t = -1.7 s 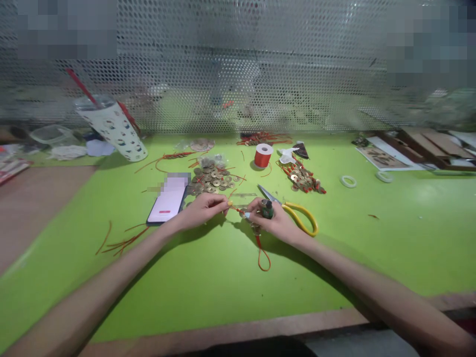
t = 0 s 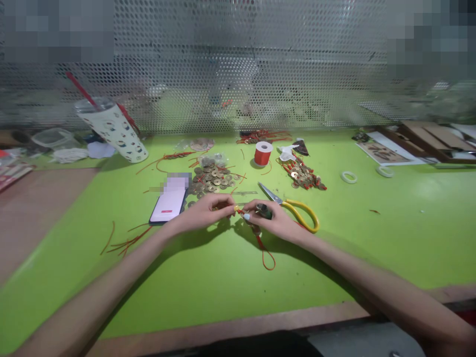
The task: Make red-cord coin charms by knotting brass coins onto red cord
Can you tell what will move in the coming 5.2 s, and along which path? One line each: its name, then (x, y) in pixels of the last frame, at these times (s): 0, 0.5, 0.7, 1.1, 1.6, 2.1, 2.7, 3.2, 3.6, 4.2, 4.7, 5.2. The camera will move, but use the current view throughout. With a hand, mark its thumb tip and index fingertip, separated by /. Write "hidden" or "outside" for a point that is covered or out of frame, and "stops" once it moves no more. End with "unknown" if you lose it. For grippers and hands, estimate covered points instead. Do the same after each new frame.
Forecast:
red-cord brass coin charm: (254, 227) (254, 228) (253, 228) (253, 229) (253, 230) (253, 229) (250, 226) (247, 229) (248, 228) (248, 231) (242, 229) (245, 228)
left hand: (240, 209)/(235, 218) (237, 207)/(233, 213) (237, 207)/(234, 213) (240, 212)/(238, 218) (239, 208)/(235, 215) (228, 182)/(235, 189) (245, 210)/(251, 207) (248, 204)/(238, 211) (246, 199)/(236, 209) (246, 203)/(240, 208) (244, 199)/(237, 206) (244, 199)/(238, 206)

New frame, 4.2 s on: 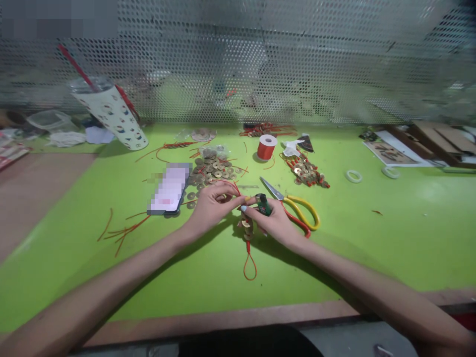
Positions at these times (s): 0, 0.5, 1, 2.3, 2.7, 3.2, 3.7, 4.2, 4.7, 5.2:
red-cord brass coin charm: (247, 225) (242, 223) (244, 222) (245, 219) (245, 220) (245, 214) (241, 204) (240, 198) (242, 211) (243, 210)
green lighter: (263, 205) (263, 208) (259, 206) (263, 204) (264, 203) (261, 202) (258, 205) (267, 207) (255, 191) (272, 171)
left hand: (247, 197)/(241, 202) (245, 193)/(238, 200) (245, 193)/(239, 200) (247, 197)/(243, 199) (246, 195)/(243, 199) (245, 190)/(240, 193) (238, 181)/(233, 184) (227, 174)/(223, 177) (229, 237)/(245, 239) (233, 241)/(246, 237)
right hand: (242, 207)/(242, 211) (239, 214)/(239, 209) (240, 214)/(244, 214) (242, 208)/(245, 210) (243, 206)/(245, 209) (243, 207)/(244, 212) (241, 215)/(241, 218) (252, 217)/(250, 223) (247, 194)/(238, 192) (268, 175)/(265, 169)

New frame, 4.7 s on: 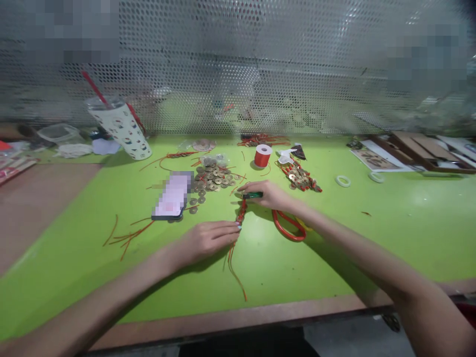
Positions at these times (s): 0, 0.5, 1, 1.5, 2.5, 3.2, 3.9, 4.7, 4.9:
green lighter: (254, 195) (269, 177) (268, 182) (272, 181) stops
left hand: (229, 241)/(245, 242) (233, 244)/(246, 241) (238, 237)/(247, 233) (240, 230)/(246, 228) (241, 236)/(244, 233) (238, 239)/(245, 238) (237, 231)/(241, 233) (243, 222)/(241, 222) (243, 219)/(242, 220)
right hand: (246, 200)/(237, 198) (265, 181)/(262, 176) (269, 185)/(268, 178) (252, 227)/(246, 225) (249, 235)/(249, 233) (245, 235)/(243, 235) (241, 252)/(237, 247) (237, 254)/(240, 254) (239, 244)/(237, 244)

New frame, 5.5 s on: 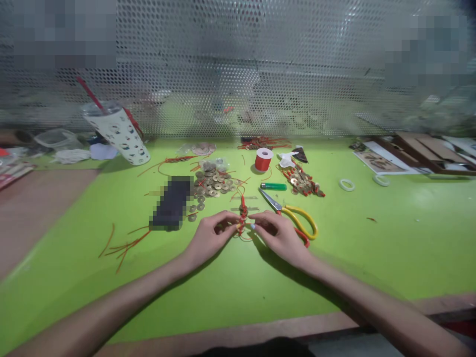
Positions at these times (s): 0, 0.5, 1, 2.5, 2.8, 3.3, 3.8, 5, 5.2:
left hand: (241, 225)/(243, 223) (234, 232)/(240, 232) stops
right hand: (255, 226)/(248, 222) (258, 232)/(256, 235) (255, 229)/(255, 229) (251, 234)/(245, 227) (253, 224)/(251, 229) (254, 231)/(250, 234) (254, 229)/(253, 234) (253, 228)/(251, 233) (253, 225)/(250, 228)

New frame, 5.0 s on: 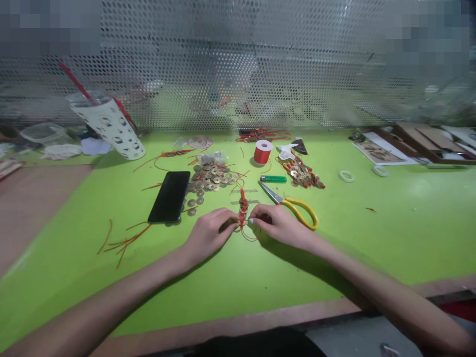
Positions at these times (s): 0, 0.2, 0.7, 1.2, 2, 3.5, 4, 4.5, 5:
left hand: (237, 224)/(240, 223) (236, 224)/(241, 224) (240, 225)/(244, 222) (240, 224)/(246, 224) (240, 226)/(245, 223) (241, 223)/(247, 215) stops
right hand: (253, 221)/(251, 225) (253, 218)/(250, 221) (252, 217)/(252, 221) (252, 216)/(253, 220) (254, 215)/(254, 218) (255, 213)/(257, 216) (255, 213)/(255, 216) (255, 210)/(255, 210) (251, 220)/(248, 223)

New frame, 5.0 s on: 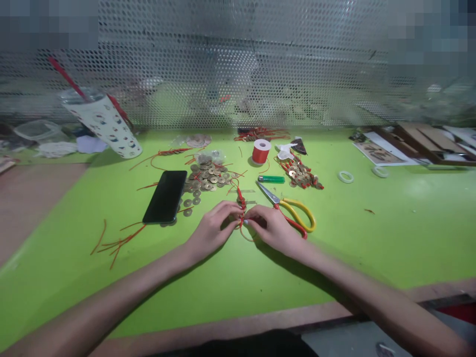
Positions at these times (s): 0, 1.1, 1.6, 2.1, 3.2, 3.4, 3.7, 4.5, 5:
left hand: (239, 221)/(244, 216) (237, 220)/(244, 217) (238, 223)/(245, 220) (238, 222)/(246, 219) (242, 227)/(245, 222) (244, 226)/(247, 220) (245, 227)/(248, 222) (243, 227)/(245, 223) (247, 225)/(251, 224)
right hand: (249, 221)/(245, 223) (251, 220)/(249, 223) (249, 222)/(247, 221) (258, 221)/(254, 223) (254, 218)/(249, 220) (253, 224)/(250, 222) (252, 223)/(251, 224) (263, 221)/(263, 223) (251, 226)/(249, 227)

